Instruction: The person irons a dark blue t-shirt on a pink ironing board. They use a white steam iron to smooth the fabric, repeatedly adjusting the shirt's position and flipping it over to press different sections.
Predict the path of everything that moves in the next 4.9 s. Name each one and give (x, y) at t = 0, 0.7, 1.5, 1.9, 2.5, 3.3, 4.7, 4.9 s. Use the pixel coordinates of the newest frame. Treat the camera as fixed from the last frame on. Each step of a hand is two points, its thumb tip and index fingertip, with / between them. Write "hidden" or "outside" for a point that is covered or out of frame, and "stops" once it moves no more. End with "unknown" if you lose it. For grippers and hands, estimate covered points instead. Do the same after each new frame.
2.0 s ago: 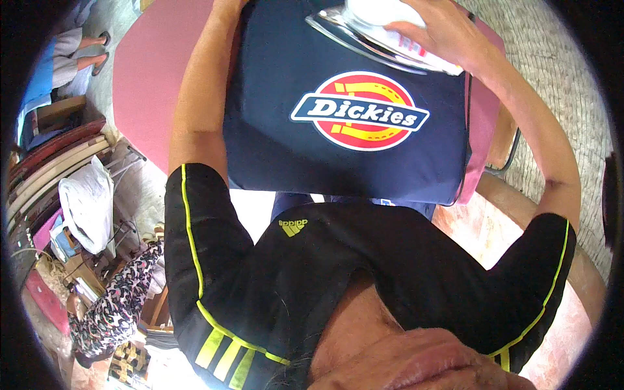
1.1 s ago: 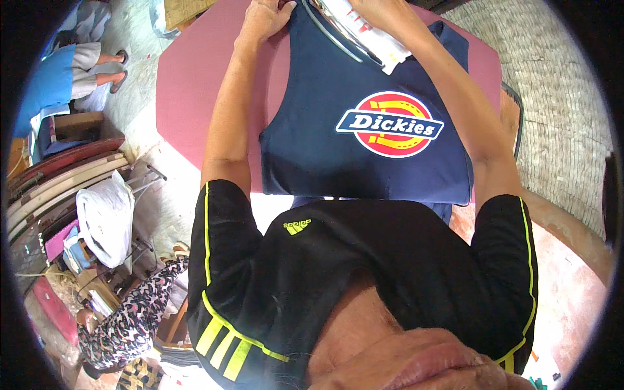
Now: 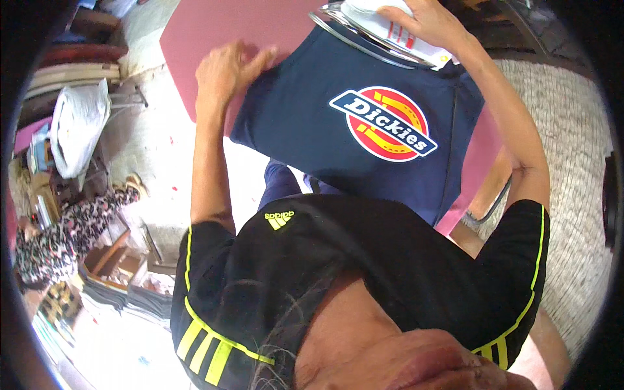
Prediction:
white steam iron: (388, 31) (278, 81) (519, 232) (485, 195) (473, 143) (469, 140) (474, 132) (471, 140)
left hand: (272, 56)/(248, 57) (224, 121)/(221, 115) (409, 150)/(421, 121) (403, 177)/(424, 151) (469, 66)/(466, 51) (474, 64)/(468, 55) (460, 47)/(461, 50) (463, 47)/(462, 50)
right hand: (381, 13)/(392, 4) (285, 86)/(280, 58) (545, 224)/(557, 203) (507, 183)/(511, 174) (484, 131)/(495, 129) (479, 127)/(488, 125) (487, 95)/(492, 91) (485, 101)/(488, 99)

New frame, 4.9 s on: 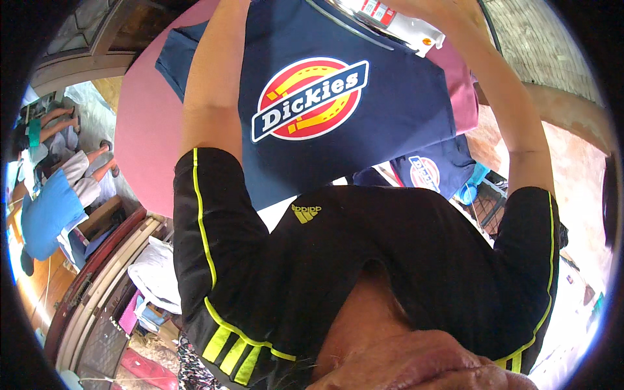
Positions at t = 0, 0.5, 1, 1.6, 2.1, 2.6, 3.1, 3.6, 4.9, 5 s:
white steam iron: (388, 19) (363, 17) (329, 23) (304, 38) (496, 54) (515, 75) (477, 34) (488, 35) hidden hidden
dark blue Dickies sleeveless shirt: (312, 102) (312, 102) (312, 102) (312, 102) (312, 102) (312, 102) (312, 102) (304, 97) (434, 246) (444, 229)
left hand: outside (246, 48)/(239, 42) (241, 41)/(233, 42) (221, 39)/(216, 32) (270, 2)/outside (465, 190)/(482, 173) (329, 136)/(333, 127) (223, 196)/(207, 191) (385, 158)/(392, 147) (418, 132)/(424, 123)
right hand: outside (358, 3)/outside (321, 7)/outside (285, 20)/outside (498, 14)/(496, 7) (524, 32)/(521, 45) (485, 4)/(483, 13) (456, 75)/(462, 66) (487, 268)/(488, 263) (495, 260)/(496, 254)

